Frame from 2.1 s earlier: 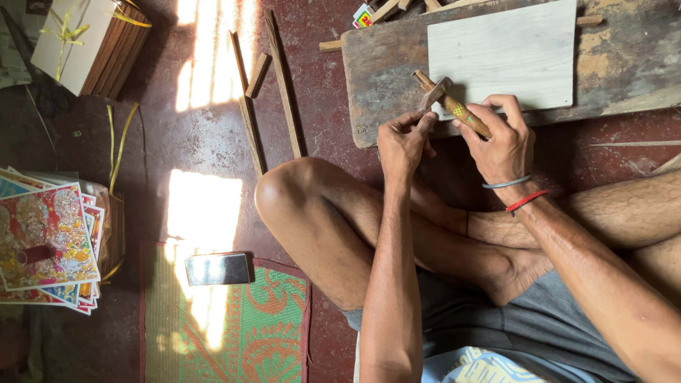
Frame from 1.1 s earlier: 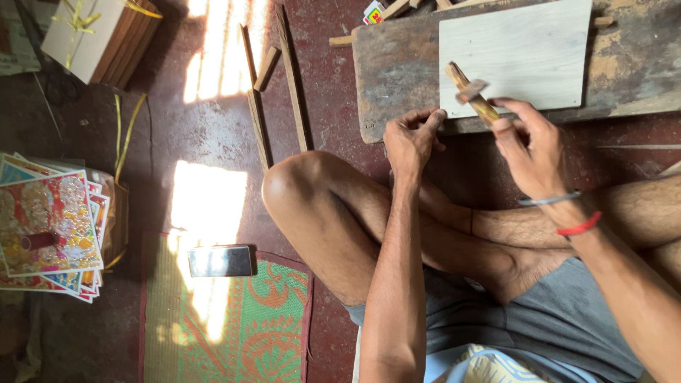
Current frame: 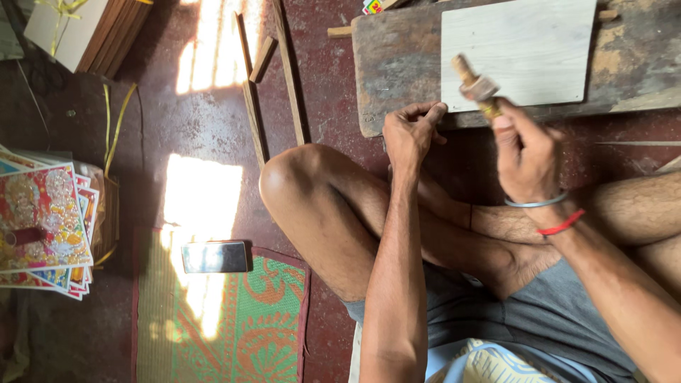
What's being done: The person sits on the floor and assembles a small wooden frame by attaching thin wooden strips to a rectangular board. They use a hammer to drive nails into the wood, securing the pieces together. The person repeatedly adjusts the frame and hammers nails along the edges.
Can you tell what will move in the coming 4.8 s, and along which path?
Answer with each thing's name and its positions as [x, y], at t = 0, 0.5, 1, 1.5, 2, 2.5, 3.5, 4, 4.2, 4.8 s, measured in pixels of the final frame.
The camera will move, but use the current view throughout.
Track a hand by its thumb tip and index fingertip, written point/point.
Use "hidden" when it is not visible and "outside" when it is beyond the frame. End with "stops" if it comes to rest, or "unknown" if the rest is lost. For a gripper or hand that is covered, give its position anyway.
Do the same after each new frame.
small wooden-handled hammer: [480, 91] [461, 104] [475, 93] [489, 96] [480, 87] [449, 82] [587, 50] outside outside outside
right hand: [498, 117]/[494, 99] [488, 120]/[486, 105] [497, 121]/[494, 107] [505, 123]/[497, 106] [471, 115]/[488, 110] [458, 104]/[465, 93] [556, 88]/[571, 74] outside outside outside

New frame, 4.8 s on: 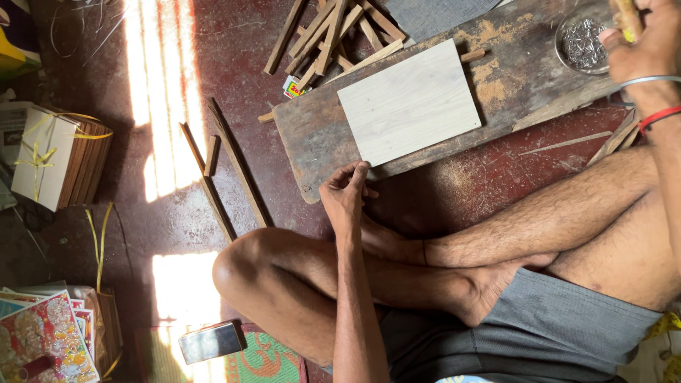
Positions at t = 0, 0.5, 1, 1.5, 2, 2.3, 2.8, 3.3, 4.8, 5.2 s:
small wooden-handled hammer: [629, 18] [648, 18] [503, 75] [438, 142] [627, 45] hidden hidden hidden [403, 139] [402, 134]
left hand: [364, 164]/[362, 163] [361, 163]/[358, 159] [446, 171]/[434, 154] [413, 203]/[409, 189] [402, 207]/[399, 199] [402, 208]/[400, 199] [402, 208]/[401, 199] [401, 206]/[398, 198] [359, 167]/[356, 161] [364, 166]/[361, 157]
right hand: [611, 37]/[622, 20] [612, 39]/[626, 28] [477, 122]/[498, 105] [419, 187]/[438, 164] [581, 62]/[593, 65] [590, 71]/[602, 69] [581, 70]/[592, 60] [569, 70]/[585, 55] [407, 157]/[420, 163] [405, 153]/[419, 162]

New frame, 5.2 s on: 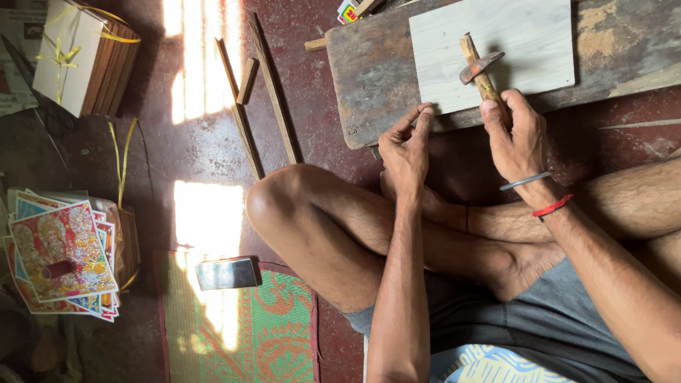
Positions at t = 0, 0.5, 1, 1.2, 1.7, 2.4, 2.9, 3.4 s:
small wooden-handled hammer: [482, 78] [485, 77] [483, 78] [485, 78] [485, 78] [477, 81] [457, 106] [462, 103]
left hand: [427, 113]/[423, 103] [430, 113]/[426, 103] [435, 116]/[429, 105] [435, 116]/[429, 105] [434, 122]/[420, 111] [438, 120]/[430, 111] stops
right hand: [483, 102]/[493, 115] [486, 99]/[495, 112] [490, 101]/[497, 118] [490, 102]/[498, 118] [490, 103]/[498, 112] [484, 105]/[494, 111] [469, 127]/[476, 122] [474, 125]/[476, 114]

